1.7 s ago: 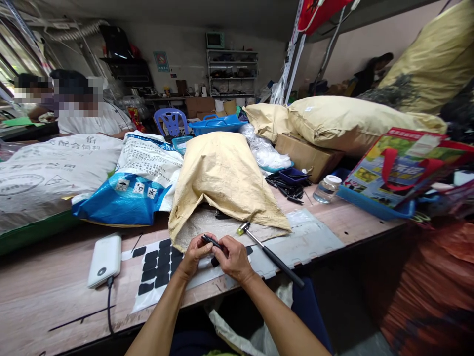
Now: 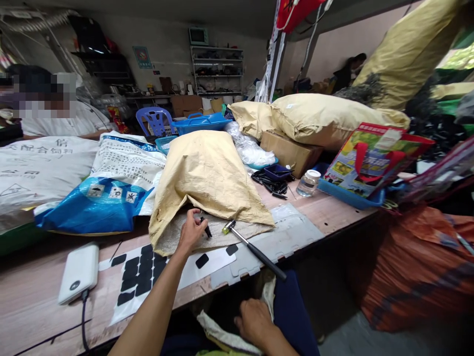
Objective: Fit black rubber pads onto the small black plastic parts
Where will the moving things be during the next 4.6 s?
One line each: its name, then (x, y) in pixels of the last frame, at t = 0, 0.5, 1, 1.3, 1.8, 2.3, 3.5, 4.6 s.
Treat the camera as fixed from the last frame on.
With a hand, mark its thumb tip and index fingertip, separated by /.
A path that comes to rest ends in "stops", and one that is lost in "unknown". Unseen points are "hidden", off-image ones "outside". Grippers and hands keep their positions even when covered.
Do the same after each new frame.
small mallet with black handle: (253, 248) (253, 248) (253, 248) (253, 248) (253, 248) (253, 248) (249, 244) (243, 257)
small black plastic part: (204, 226) (210, 240) stops
left hand: (206, 220)/(202, 214) (215, 245)/(209, 229) (217, 246)/(214, 233) (217, 246)/(217, 239) (217, 247)/(215, 242) (213, 247)/(217, 245) (215, 246)/(215, 239) (216, 244)/(216, 240)
right hand: (240, 319)/(242, 314) (222, 267)/(225, 276) (216, 242)/(215, 238) (216, 242)/(217, 240) (217, 243)/(217, 243) (214, 247)/(220, 254) (245, 239)/(246, 240) (236, 249)/(228, 237)

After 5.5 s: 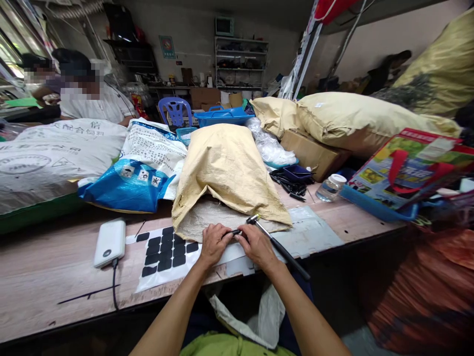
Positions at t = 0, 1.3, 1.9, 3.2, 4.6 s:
left hand: (231, 233)/(233, 234) (230, 233)/(232, 235) (232, 234)/(233, 235) (230, 237)/(232, 233) (222, 201)/(220, 201)
right hand: (238, 236)/(237, 231) (232, 238)/(236, 240) (235, 240)/(236, 236) (248, 238)/(240, 226) (249, 233)/(244, 225)

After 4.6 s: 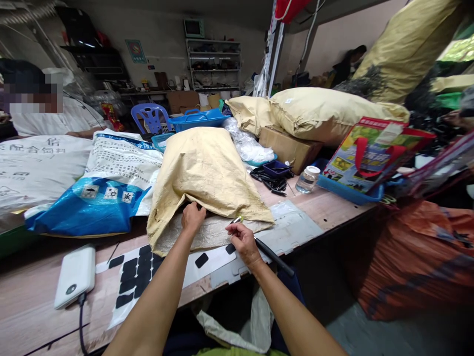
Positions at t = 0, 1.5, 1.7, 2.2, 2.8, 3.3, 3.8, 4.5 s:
small mallet with black handle: (261, 245) (240, 254) (239, 256) (248, 250) (256, 246) stops
small black plastic part: hidden (210, 237) (210, 238) (212, 237) (207, 229) (210, 236) (212, 241) (216, 246)
left hand: (204, 207)/(202, 207) (210, 243)/(209, 239) (210, 243)/(209, 240) (210, 243)/(208, 240) (204, 235)/(207, 242) (213, 241)/(211, 247) (212, 244)/(214, 236) (209, 245)/(214, 242)
right hand: (232, 237)/(226, 230) (232, 248)/(222, 235) (232, 249)/(222, 237) (241, 243)/(233, 229) (221, 238)/(218, 233) (213, 234)/(214, 237) (216, 232)/(215, 241) (212, 248)/(220, 254)

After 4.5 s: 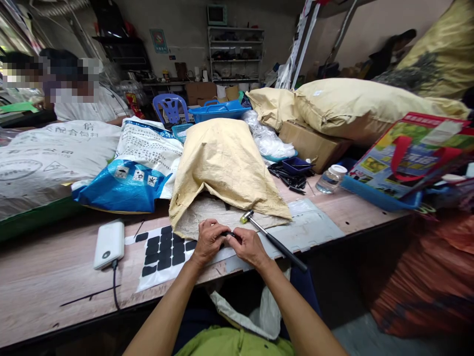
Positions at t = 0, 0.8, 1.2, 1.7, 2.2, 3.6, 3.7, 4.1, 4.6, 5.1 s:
left hand: (225, 234)/(230, 231) (230, 234)/(232, 231) (229, 234)/(232, 230) (228, 235)/(232, 232) (228, 235)/(234, 233) (228, 238)/(231, 238) (232, 244)/(235, 242) (244, 294)/(246, 285) (233, 238)/(234, 246) (226, 207)/(222, 207)
right hand: (229, 237)/(236, 243) (231, 238)/(240, 243) (232, 239)/(233, 237) (231, 237)/(235, 243) (231, 239)/(239, 246) (234, 237)/(235, 238) (242, 231)/(239, 231) (249, 224)/(244, 225) stops

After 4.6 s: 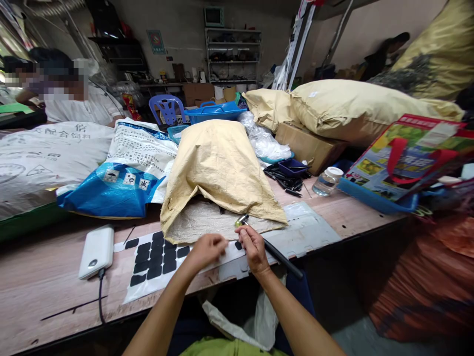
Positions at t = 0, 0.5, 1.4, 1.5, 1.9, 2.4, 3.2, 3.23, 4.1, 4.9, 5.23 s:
small mallet with black handle: (268, 246) (268, 246) (251, 248) (247, 250) (248, 250) (259, 238) (266, 243) stops
small black plastic part: hidden (216, 207) (219, 233) (219, 233) (218, 233) (218, 231) (224, 231) (223, 231) (224, 238) (224, 243) (225, 244)
left hand: (227, 244)/(228, 252) (220, 211)/(216, 211) (222, 236)/(221, 230) (223, 236)/(222, 230) (223, 236)/(221, 231) (220, 233)/(221, 229) (218, 230)/(222, 232) (219, 230)/(222, 233) (220, 232)/(221, 238) (220, 235)/(218, 246) (221, 236)/(217, 248)
right hand: (243, 231)/(235, 234) (243, 230)/(237, 232) (249, 244)/(245, 234) (244, 243)/(237, 231) (242, 244)/(234, 231) (256, 234)/(251, 224) (226, 235)/(224, 225) (225, 235)/(223, 226) (219, 240)/(225, 237) (217, 245)/(226, 245) (219, 246)/(227, 248)

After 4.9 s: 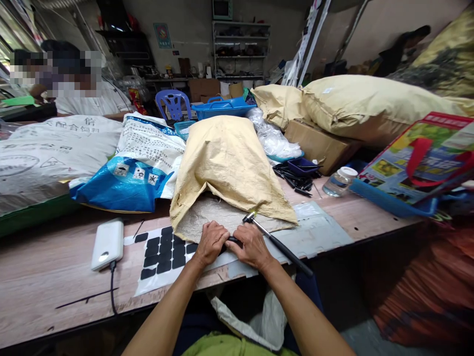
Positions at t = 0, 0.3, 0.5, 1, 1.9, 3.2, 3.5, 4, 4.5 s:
left hand: (230, 232)/(226, 243) (230, 233)/(226, 245) (229, 232)/(225, 245) (230, 233)/(225, 245) (231, 235)/(233, 237) (232, 236)/(233, 233) (230, 233)/(232, 230) (257, 307)/(253, 309) (248, 309)/(253, 301)
right hand: (226, 242)/(235, 243) (228, 243)/(236, 246) (226, 244)/(235, 244) (228, 243)/(237, 247) (230, 240)/(237, 244) (231, 237)/(237, 243) (231, 241)/(235, 238) (243, 230)/(240, 229) (243, 230)/(241, 230)

